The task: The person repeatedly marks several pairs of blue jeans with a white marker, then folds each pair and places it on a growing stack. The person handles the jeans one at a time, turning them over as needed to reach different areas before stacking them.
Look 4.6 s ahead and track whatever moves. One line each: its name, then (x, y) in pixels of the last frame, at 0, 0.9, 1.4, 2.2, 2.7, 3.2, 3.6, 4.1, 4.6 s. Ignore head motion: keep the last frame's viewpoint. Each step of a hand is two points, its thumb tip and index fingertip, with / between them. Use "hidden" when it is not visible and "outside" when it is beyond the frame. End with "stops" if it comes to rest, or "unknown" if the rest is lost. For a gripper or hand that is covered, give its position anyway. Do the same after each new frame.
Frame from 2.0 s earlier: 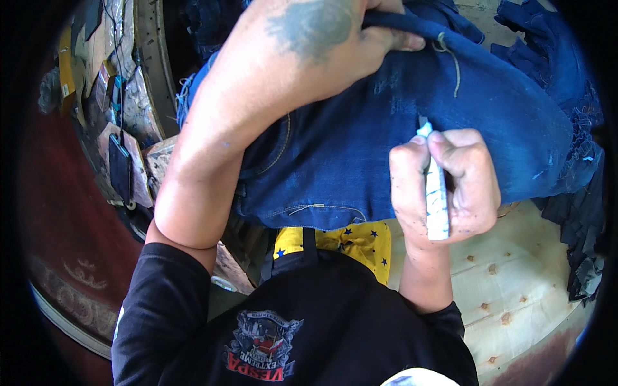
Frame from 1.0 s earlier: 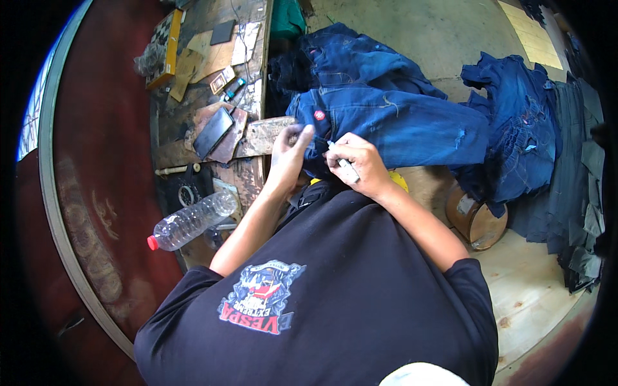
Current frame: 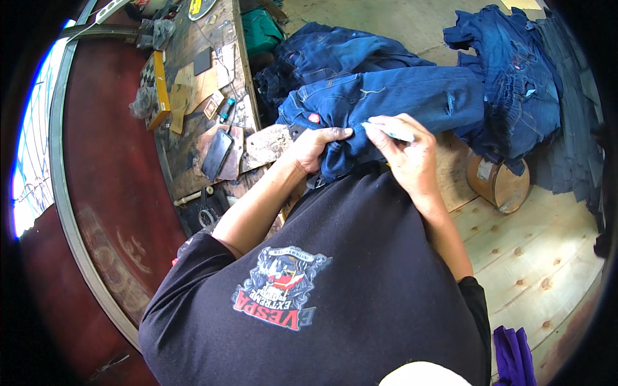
white marker-like tool: (391, 131) (391, 138) (373, 137) (378, 149) (461, 109) (521, 83) (482, 91) hidden (540, 84)
blue jeans: (384, 108) (380, 111) (377, 108) (377, 111) (379, 112) (412, 100) (389, 110) (519, 64) (379, 51)
left hand: (349, 134)/(355, 124) (354, 143)/(360, 124) (344, 145)/(350, 130) (343, 154)/(352, 137) (327, 151)/(321, 132) (385, 102)/(364, 112) (308, 117)/(293, 115) (504, 44)/(489, 19) (331, 39)/(304, 27)
right hand: (375, 131)/(377, 124) (385, 132)/(388, 128) (363, 135)/(367, 130) (371, 146)/(373, 138) (446, 103)/(445, 93) (512, 84)/(517, 84) (478, 94)/(477, 90) unknown

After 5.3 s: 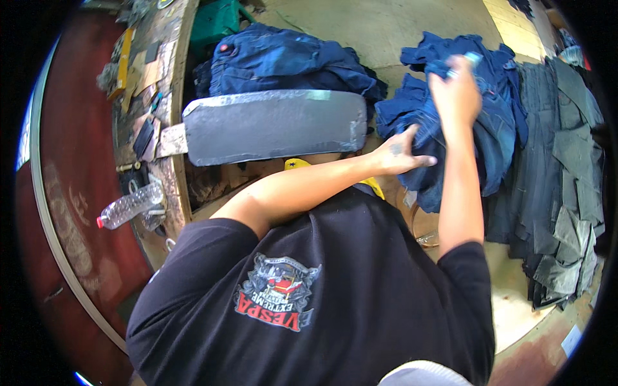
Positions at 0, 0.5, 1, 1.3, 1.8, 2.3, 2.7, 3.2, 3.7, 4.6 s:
white marker-like tool: (467, 63) (219, 72) (327, 68) (293, 79) (265, 156) (263, 160) (260, 120) (260, 136) (261, 125) (262, 129)
blue jeans: (464, 140) (276, 126) (256, 125) (241, 128) (237, 128) (230, 119) (221, 111) (214, 110) (227, 108) (232, 114)
left hand: (432, 161)/(416, 132) (244, 136)/(243, 133) (229, 124)/(226, 109) (219, 125)/(195, 108) (285, 96)/(275, 95) (267, 101)/(272, 91) (268, 78)/(275, 70) (262, 74)/(266, 66) (267, 72)/(271, 68) (264, 69)/(268, 63)
right hand: (436, 75)/(451, 62) (208, 95)/(213, 69) (299, 74)/(323, 73) (279, 84)/(283, 65) (261, 149)/(259, 147) (263, 153)/(260, 145) (260, 110)/(257, 108) (262, 125)/(260, 126) (262, 115)/(258, 112) (262, 121)/(259, 118)

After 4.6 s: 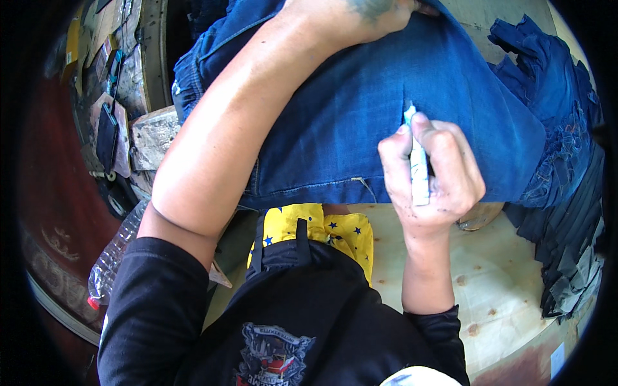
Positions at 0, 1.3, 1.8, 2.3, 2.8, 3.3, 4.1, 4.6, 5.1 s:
white marker-like tool: (417, 157) (418, 168) (419, 181) (423, 187) (424, 159) (439, 166) (466, 161) (471, 170) (475, 171)
blue jeans: (362, 116) (361, 121) (362, 120) (372, 116) (379, 115) (386, 134) (384, 138) (389, 138) (391, 142)
left hand: (411, 1)/outside (421, 4)/outside (422, 6)/outside (406, 13)/(413, 3) (364, 141)/(369, 125) (353, 142)/(351, 132) (395, 171)/(381, 183) (376, 153)/(377, 163) (366, 171)/(367, 176)
right hand: (409, 131)/(414, 128) (414, 137)/(417, 137) (414, 147)/(418, 146) (422, 151)/(427, 161) (403, 144)/(407, 128) (421, 151)/(424, 151) (436, 153)/(442, 173) (436, 168)/(441, 182) (436, 167)/(443, 181)

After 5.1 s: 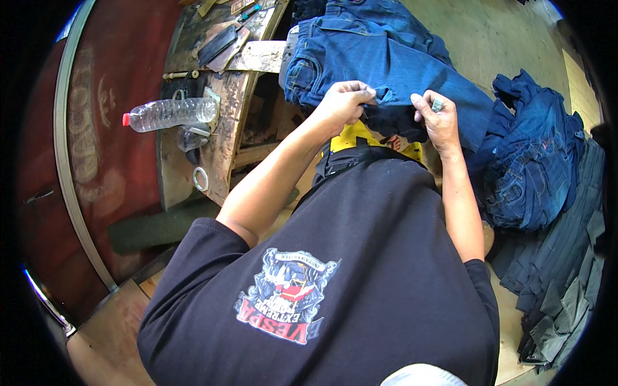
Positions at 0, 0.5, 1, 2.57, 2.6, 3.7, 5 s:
white marker-like tool: (436, 105) (435, 109) (455, 132) (511, 139) (517, 140) (423, 117) (422, 111)
blue jeans: (388, 77) (389, 79) (393, 82) (455, 112) (458, 111) (382, 86) (389, 84)
left hand: (374, 90)/(374, 96) (380, 101)/(377, 111) (329, 36)/(307, 29) (410, 114)/(396, 119) (412, 115)/(398, 120) (456, 77)/(436, 76) (442, 68)/(435, 63)
right hand: (411, 96)/(418, 113) (409, 100)/(416, 116) (435, 124)/(440, 141) (494, 120)/(497, 119) (498, 124)/(500, 124) (420, 108)/(425, 104) (422, 102)/(426, 97)

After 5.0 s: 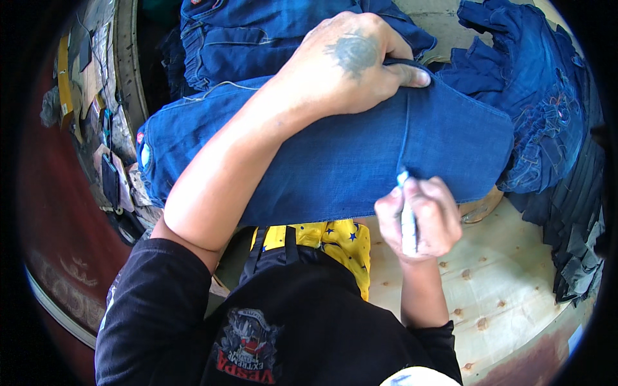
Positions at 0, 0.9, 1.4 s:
white marker-like tool: (408, 215) (416, 196) (416, 180)
left hand: (422, 81)/(403, 65) (428, 79)/(403, 79) (431, 79)/(404, 78)
right hand: (403, 184)/(410, 181) (411, 164)/(416, 154) (411, 148)/(418, 145)

